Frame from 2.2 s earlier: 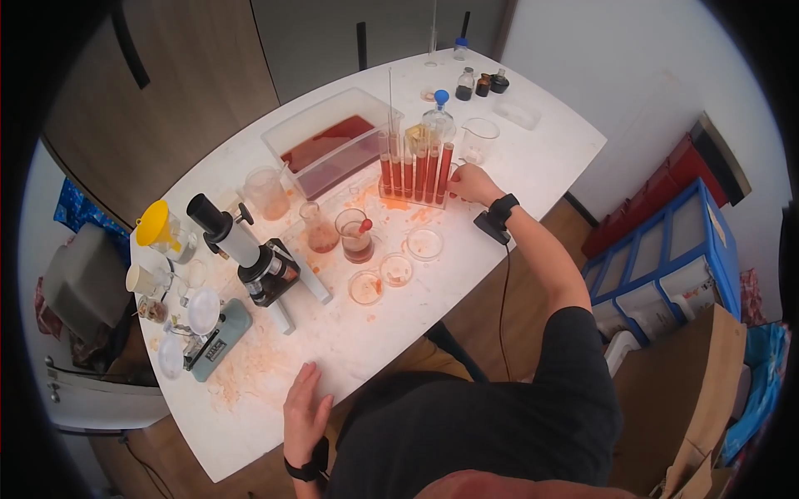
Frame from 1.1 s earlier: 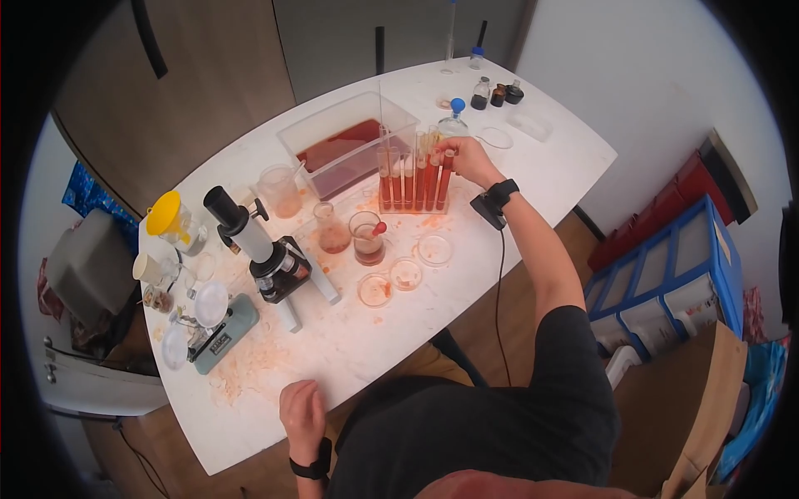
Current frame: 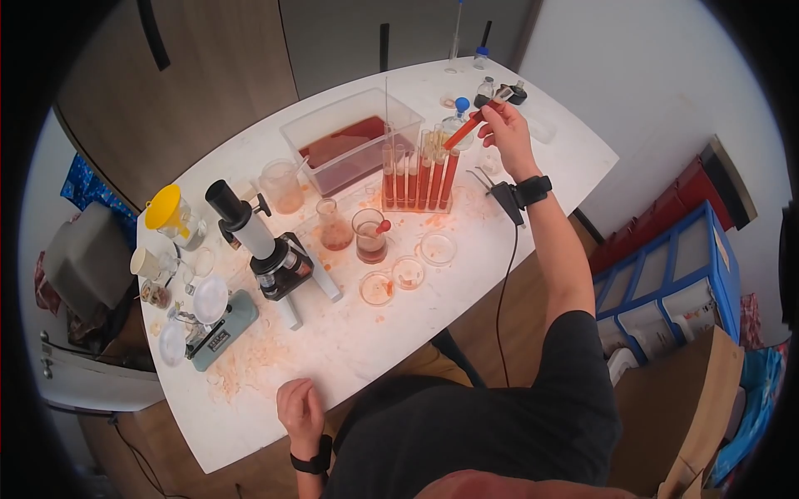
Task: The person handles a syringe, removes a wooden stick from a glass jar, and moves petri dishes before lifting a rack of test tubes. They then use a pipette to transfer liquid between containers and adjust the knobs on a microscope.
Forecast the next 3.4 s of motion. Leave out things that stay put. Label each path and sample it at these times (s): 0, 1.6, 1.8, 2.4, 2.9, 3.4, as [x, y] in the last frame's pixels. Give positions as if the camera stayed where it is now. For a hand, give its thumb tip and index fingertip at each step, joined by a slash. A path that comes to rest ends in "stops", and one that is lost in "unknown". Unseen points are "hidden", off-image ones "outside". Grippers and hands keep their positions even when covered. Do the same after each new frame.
test tube of red liquid: [466, 128] [454, 157] [453, 158] [452, 161] [451, 165] [451, 170]
right hand: [483, 108]/[478, 107] [452, 145]/[453, 138] [453, 144]/[454, 138] [448, 140]/[449, 136] [445, 143]/[446, 137] [450, 164]/[439, 160]

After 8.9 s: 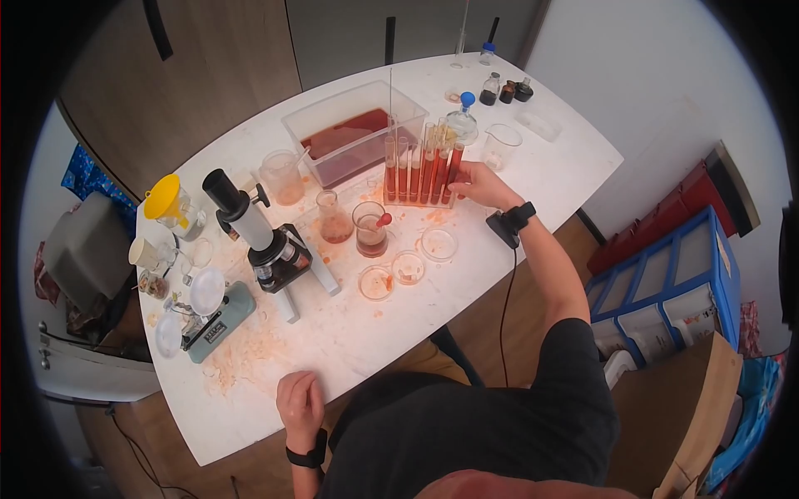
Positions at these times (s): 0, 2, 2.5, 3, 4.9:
right hand: [450, 187]/[442, 176] [447, 185]/[452, 175] [446, 185]/[452, 175] [445, 186]/[452, 174] [451, 173]/[452, 160]

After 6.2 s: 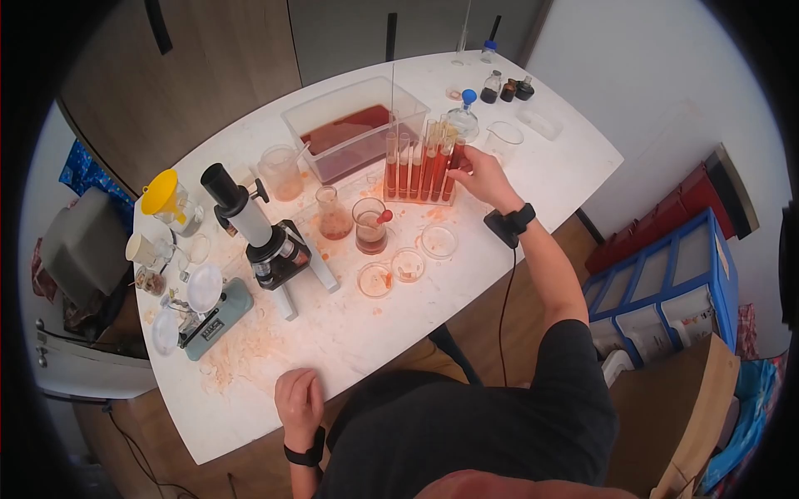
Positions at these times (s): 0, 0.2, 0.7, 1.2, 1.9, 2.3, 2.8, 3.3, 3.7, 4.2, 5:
right hand: [450, 171]/[456, 159] [449, 171]/[456, 159] [448, 174]/[457, 162] [450, 174]/[454, 161] [451, 174]/[453, 157] [452, 169]/[455, 152] [452, 170]/[457, 164] [452, 170]/[457, 166] [452, 170]/[458, 166] [451, 162]/[469, 129] [434, 145]/[437, 135]

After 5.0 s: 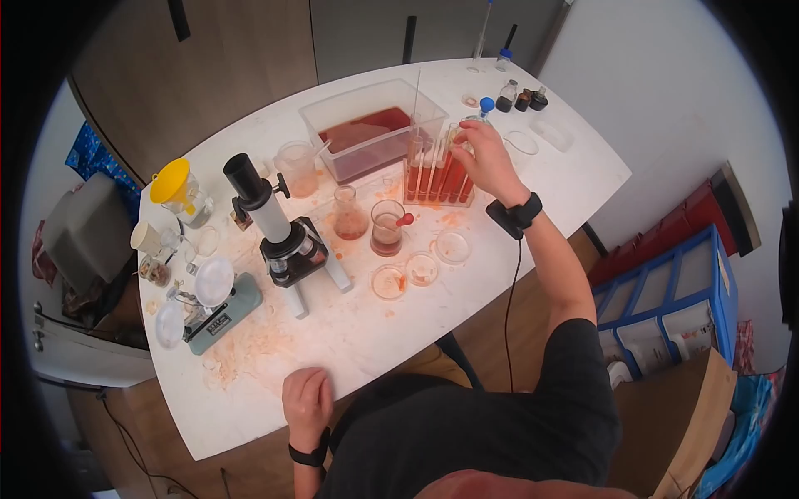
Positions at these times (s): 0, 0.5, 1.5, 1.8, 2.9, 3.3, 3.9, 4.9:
right hand: [455, 151]/[458, 141] [451, 153]/[459, 145] [447, 153]/[450, 141] [449, 150]/[451, 139] [429, 144]/[428, 130] [420, 146]/[419, 137] [420, 150]/[418, 139] [446, 151]/[449, 131]

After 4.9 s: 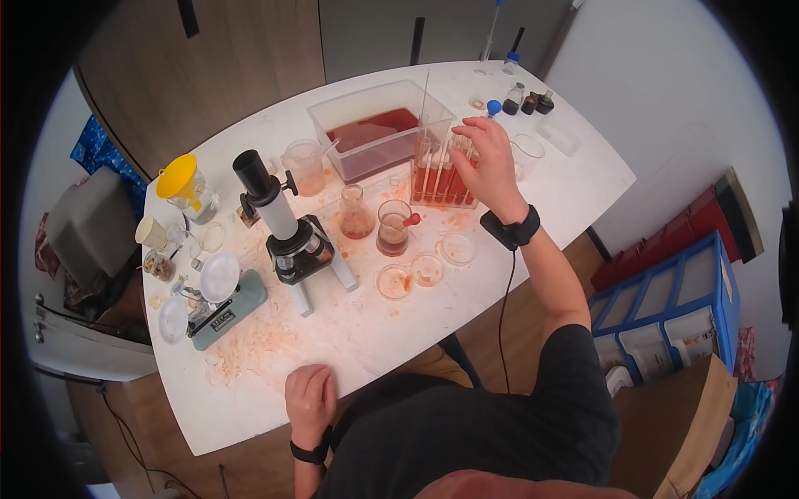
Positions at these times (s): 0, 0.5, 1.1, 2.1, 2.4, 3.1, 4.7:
right hand: [454, 152]/[457, 133] [443, 169]/[445, 137] [440, 159]/[443, 142] [446, 162]/[456, 155] [453, 164]/[466, 162] [455, 167]/[470, 166] [456, 169]/[465, 156]

